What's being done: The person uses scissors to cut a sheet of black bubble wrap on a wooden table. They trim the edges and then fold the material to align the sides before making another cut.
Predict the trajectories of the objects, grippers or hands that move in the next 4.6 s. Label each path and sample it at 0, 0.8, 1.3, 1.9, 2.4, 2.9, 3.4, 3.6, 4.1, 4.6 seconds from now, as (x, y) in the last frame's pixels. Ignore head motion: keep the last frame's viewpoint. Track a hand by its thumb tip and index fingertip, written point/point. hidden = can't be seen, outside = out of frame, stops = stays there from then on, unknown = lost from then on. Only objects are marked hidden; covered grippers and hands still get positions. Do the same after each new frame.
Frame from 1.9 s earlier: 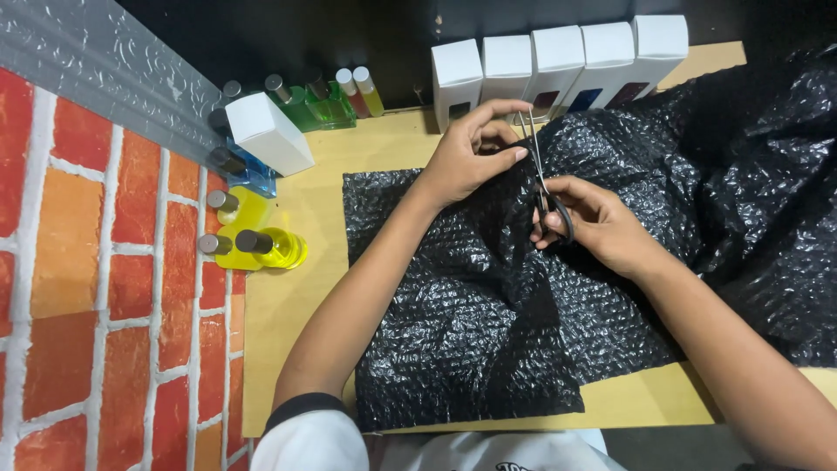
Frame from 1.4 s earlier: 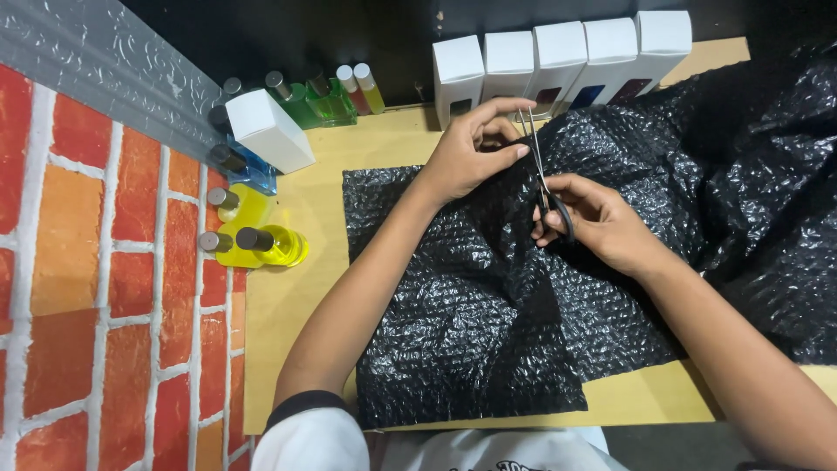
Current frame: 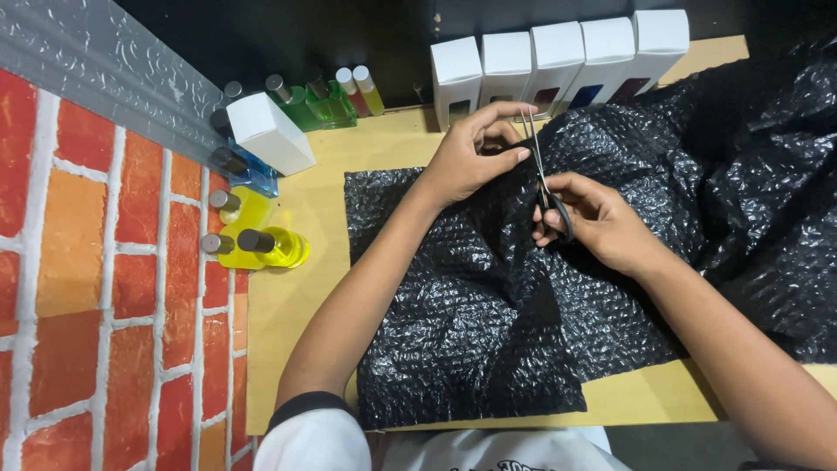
black-handled scissors: (545, 187) (548, 188) (555, 179) (560, 177) (552, 185) (583, 168) (569, 176) (564, 170) (584, 160) (607, 149)
square piece of black bubble wrap: (463, 294) (463, 294) (451, 276) (445, 278) (456, 288) (436, 279) (422, 272) (422, 269) (456, 213) (501, 261)
long black bubble wrap sheet: (719, 204) (719, 204) (719, 204) (719, 204) (717, 213) (706, 214) (744, 239) stops
left hand: (527, 154)/(535, 103) (527, 155)/(535, 110) (497, 142)/(509, 120) (494, 133)/(505, 121) (541, 169)/(526, 172) (495, 168)/(495, 167) (432, 185)/(422, 121) (415, 181)/(415, 154) (368, 112)/(357, 79) (492, 172)/(491, 132)
right hand: (545, 216)/(532, 189) (545, 215)/(533, 189) (550, 209)/(537, 180) (555, 207)/(547, 183) (550, 210)/(534, 183) (571, 199)/(566, 164) (576, 202)/(569, 168) (575, 204)/(567, 171) (564, 203)/(557, 175) (590, 180)/(589, 154)

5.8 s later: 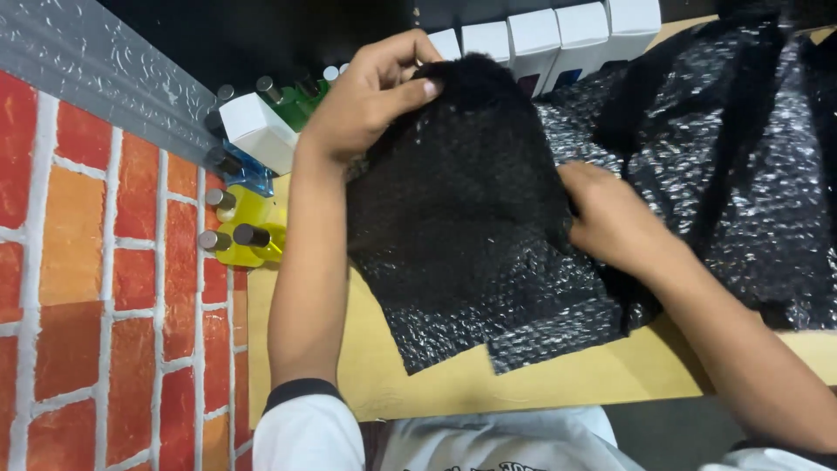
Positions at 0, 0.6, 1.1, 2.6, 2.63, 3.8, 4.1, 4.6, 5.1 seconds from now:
square piece of black bubble wrap: (451, 216) (528, 210) (550, 254) (548, 241) (546, 239) (556, 230) (555, 224) (523, 246) (491, 245)
long black bubble wrap sheet: (693, 183) (693, 183) (693, 183) (693, 183) (693, 183) (693, 183) (693, 183) (706, 169) (706, 193)
left hand: (443, 82)/(440, 85) (473, 89)/(466, 89) (458, 187)/(449, 156) (463, 149)/(468, 141) (464, 146)/(468, 140) (463, 145)/(463, 136) (465, 146)/(465, 139) (427, 157)/(446, 152) (401, 146)/(418, 136)
right hand: (571, 218)/(553, 198) (584, 168)/(586, 160) (605, 213)/(634, 220) (527, 233)/(511, 198) (530, 236)/(513, 204) (459, 210)/(456, 193) (420, 250)/(423, 235) (574, 148)/(584, 127) (592, 196)/(631, 173)

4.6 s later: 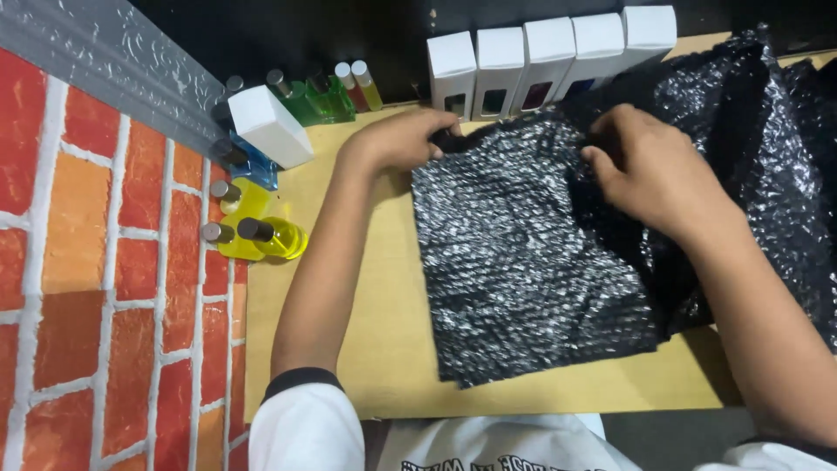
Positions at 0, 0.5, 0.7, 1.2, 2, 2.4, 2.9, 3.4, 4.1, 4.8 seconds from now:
square piece of black bubble wrap: (530, 249) (497, 246) (494, 254) (500, 248) (508, 246) (512, 247) (511, 247) (516, 261) stops
long black bubble wrap sheet: (732, 183) (726, 206) (719, 239) (723, 216) (722, 208) stops
left hand: (437, 154)/(456, 151) (412, 142)/(428, 133) (413, 149)/(429, 145) (400, 154)/(408, 140) (427, 148)/(422, 139) (417, 158)/(418, 148) (412, 154)/(419, 148) (425, 157)/(424, 133) (418, 143)/(413, 141) (418, 140)/(413, 136)
right hand: (586, 153)/(597, 133) (601, 202)/(639, 180) (619, 204)/(642, 196) (627, 203)/(626, 143) (561, 200)/(559, 154) (577, 179)/(575, 136) (559, 139)/(580, 97) (581, 156)/(612, 166) (586, 154)/(603, 147) (586, 156)/(614, 160)

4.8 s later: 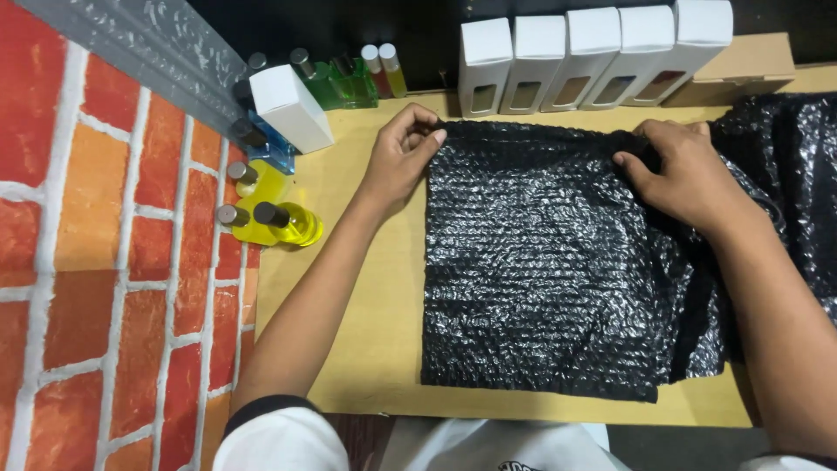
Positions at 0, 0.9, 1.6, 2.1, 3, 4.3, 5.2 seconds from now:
square piece of black bubble wrap: (539, 259) (528, 257) (521, 257) (521, 259) (524, 258) (517, 252) (524, 253)
right hand: (618, 160)/(648, 165) (630, 142)/(639, 139) (629, 151)/(636, 143) (628, 152)/(641, 145) (633, 144)/(645, 144) (631, 146)/(638, 137) (634, 136)/(644, 137)

